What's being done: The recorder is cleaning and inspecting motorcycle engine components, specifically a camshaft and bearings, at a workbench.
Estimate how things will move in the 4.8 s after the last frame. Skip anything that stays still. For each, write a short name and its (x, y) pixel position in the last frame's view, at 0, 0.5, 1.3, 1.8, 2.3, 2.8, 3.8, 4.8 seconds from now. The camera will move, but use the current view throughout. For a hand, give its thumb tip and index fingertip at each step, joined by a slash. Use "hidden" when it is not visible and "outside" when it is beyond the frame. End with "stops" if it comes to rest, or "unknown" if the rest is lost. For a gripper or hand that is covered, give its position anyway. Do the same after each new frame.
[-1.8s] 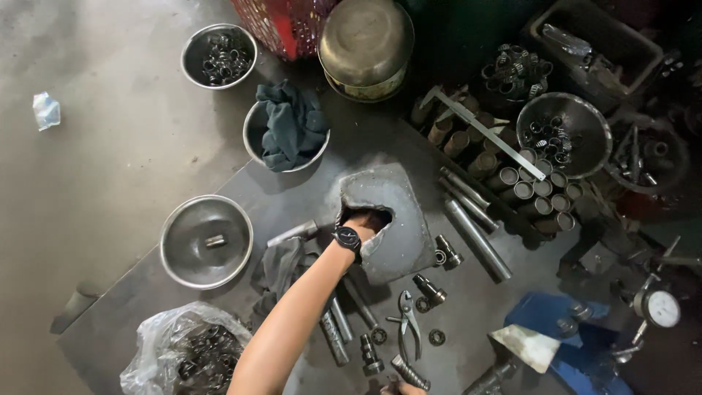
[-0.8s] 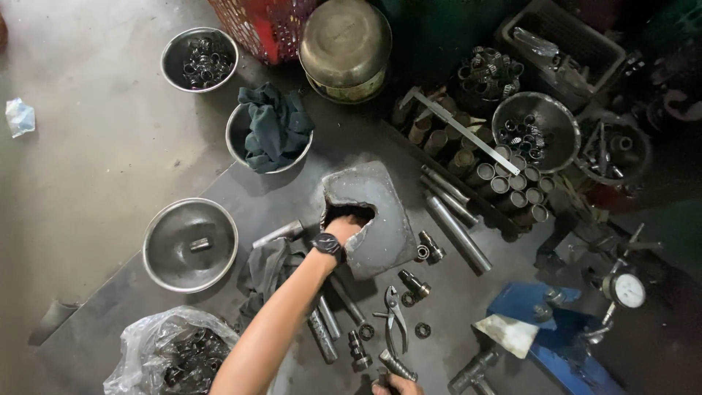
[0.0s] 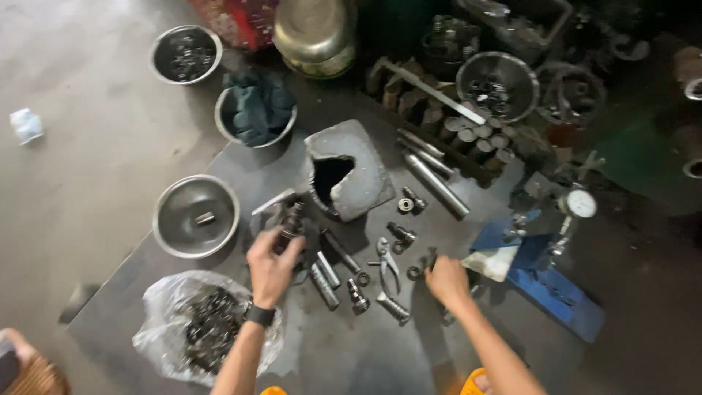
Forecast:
steel camshaft: (291, 225) (350, 262) (401, 278) (417, 286) (412, 301) (412, 308) (342, 257) (286, 228)
dark grey rag: (280, 228) (280, 228) (284, 247) (287, 249) (282, 252) (286, 250) (277, 251) (286, 251)
left hand: (300, 243)/(285, 224) (352, 282)/(353, 267) (251, 251)/(246, 244) (249, 245)/(246, 240) (243, 240)/(243, 235) (257, 237)/(250, 235) (237, 252)/(238, 249) (255, 249)/(256, 244)
right hand: (426, 268)/(438, 269) (396, 274)/(390, 265) (416, 281)/(408, 274) (431, 288)/(417, 286) (428, 306)/(417, 302) (428, 310)/(418, 308) (357, 254)/(356, 256) (298, 220)/(300, 228)

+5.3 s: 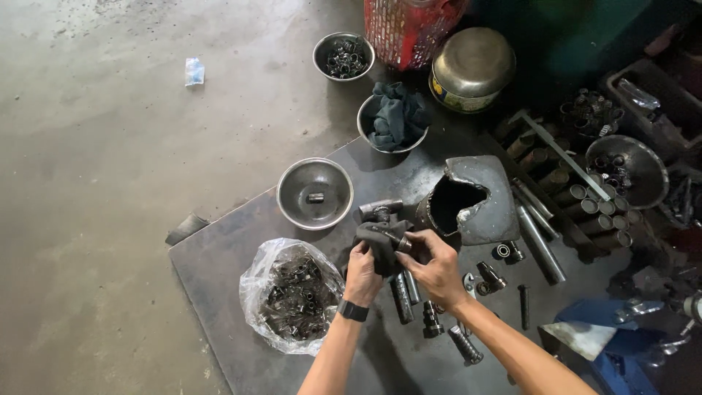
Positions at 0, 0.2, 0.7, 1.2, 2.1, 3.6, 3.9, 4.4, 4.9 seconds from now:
steel camshaft: (399, 241) (392, 238) (389, 237) (399, 240) (394, 237) (511, 340) (503, 337) (499, 338) (503, 331)
dark grey rag: (376, 246) (375, 248) (376, 247) (376, 252) (374, 257) (366, 256) (369, 256) (367, 258) (373, 247)
left hand: (376, 240)/(381, 237) (379, 245)/(383, 239) (373, 243)/(377, 238) (386, 242)/(389, 238) (381, 248)/(383, 244) (351, 266)/(355, 264) (355, 267)/(358, 262) (347, 259)/(348, 256) (339, 254)/(337, 250)
right hand: (399, 255)/(408, 236) (400, 252)/(401, 242) (400, 248)/(399, 244) (400, 255)/(413, 238) (397, 253)/(411, 235) (509, 344)/(519, 350) (494, 343)/(516, 353) (485, 345)/(520, 350) (483, 333)/(495, 324)

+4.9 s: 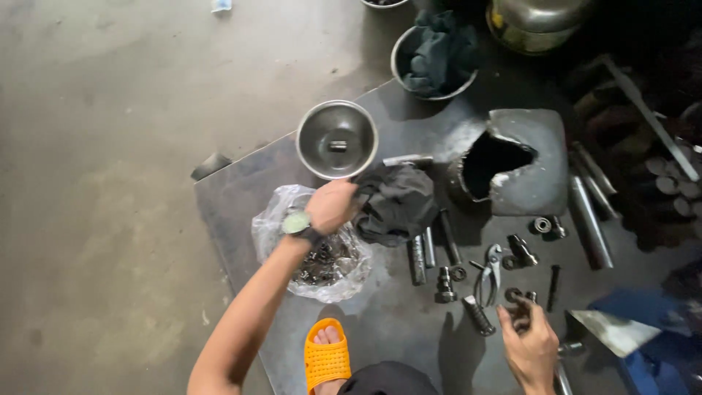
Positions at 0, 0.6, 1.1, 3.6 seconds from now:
left hand: (355, 207)/(353, 203) (281, 216)/(288, 196) (269, 276)/(269, 270) (422, 387)/outside
right hand: (501, 309)/(517, 302) (477, 318)/(484, 312) (473, 320)/(478, 313) outside

